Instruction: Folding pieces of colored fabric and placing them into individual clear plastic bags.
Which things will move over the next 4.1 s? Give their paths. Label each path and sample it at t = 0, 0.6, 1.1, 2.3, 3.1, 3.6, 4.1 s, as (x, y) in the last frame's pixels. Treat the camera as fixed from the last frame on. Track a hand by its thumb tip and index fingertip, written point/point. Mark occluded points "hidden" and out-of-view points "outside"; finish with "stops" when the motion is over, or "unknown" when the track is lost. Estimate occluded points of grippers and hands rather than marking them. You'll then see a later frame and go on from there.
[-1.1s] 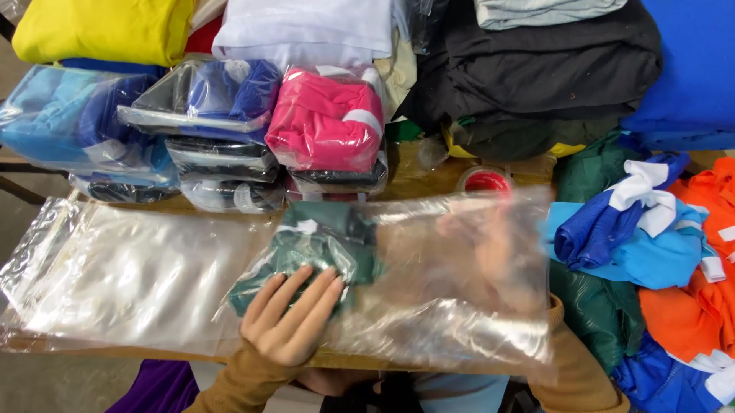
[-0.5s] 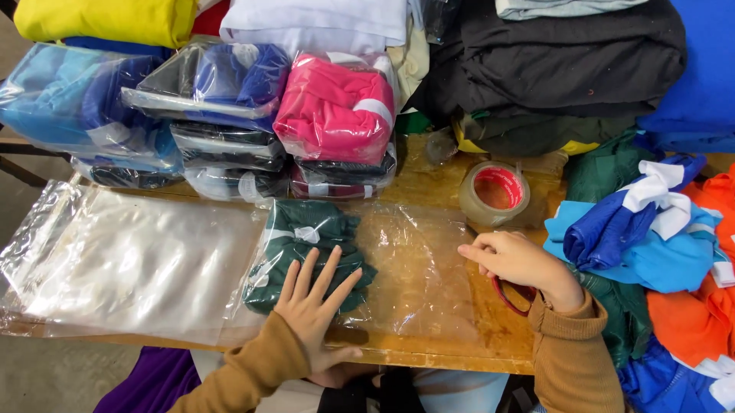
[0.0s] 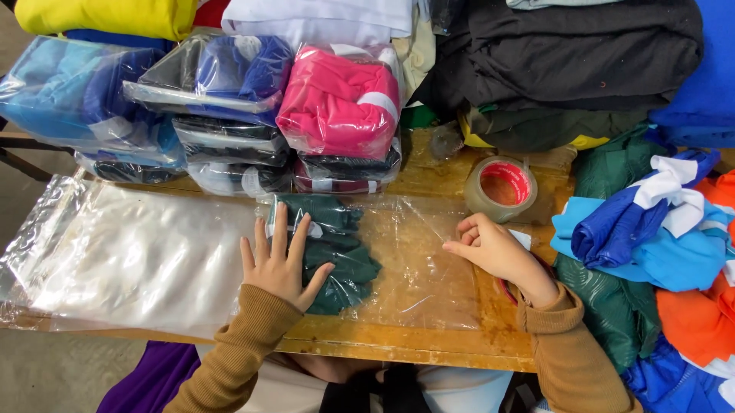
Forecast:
folded dark green fabric: (318, 255) (312, 251) (301, 254) (314, 251) (313, 253) (313, 252) (293, 243)
left hand: (332, 266)/(306, 215) (353, 279)/(332, 227) (463, 327)/(468, 320) (319, 232)/(296, 192) (317, 235)/(302, 194) (320, 238)/(307, 196) (370, 303)/(384, 285)
right hand: (447, 249)/(464, 231) (446, 241)/(461, 239) (468, 217)/(459, 224) (374, 310)/(355, 256) (356, 290)/(339, 284) (344, 314)/(335, 288) (353, 277)/(338, 225)

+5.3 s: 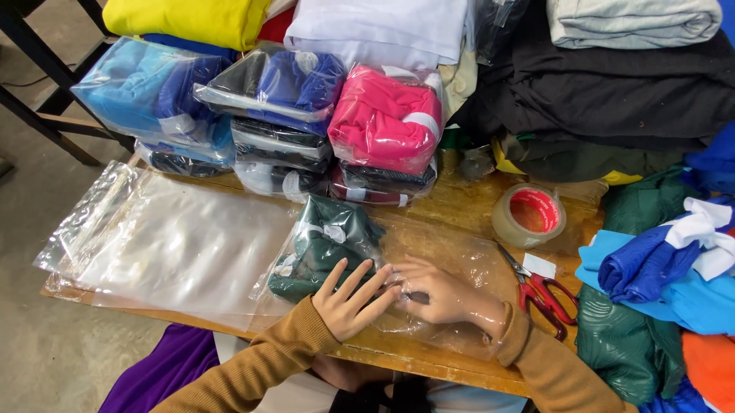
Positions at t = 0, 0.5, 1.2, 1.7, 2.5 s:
folded dark green fabric: (326, 250) (337, 257) stops
left hand: (388, 316)/(399, 288) (352, 272)/(344, 209) (358, 284)/(358, 225) stops
right hand: (398, 306)/(383, 292) (357, 316)/(365, 224) (352, 309)/(352, 232) (358, 304)/(355, 240) (494, 79)/(510, 32)

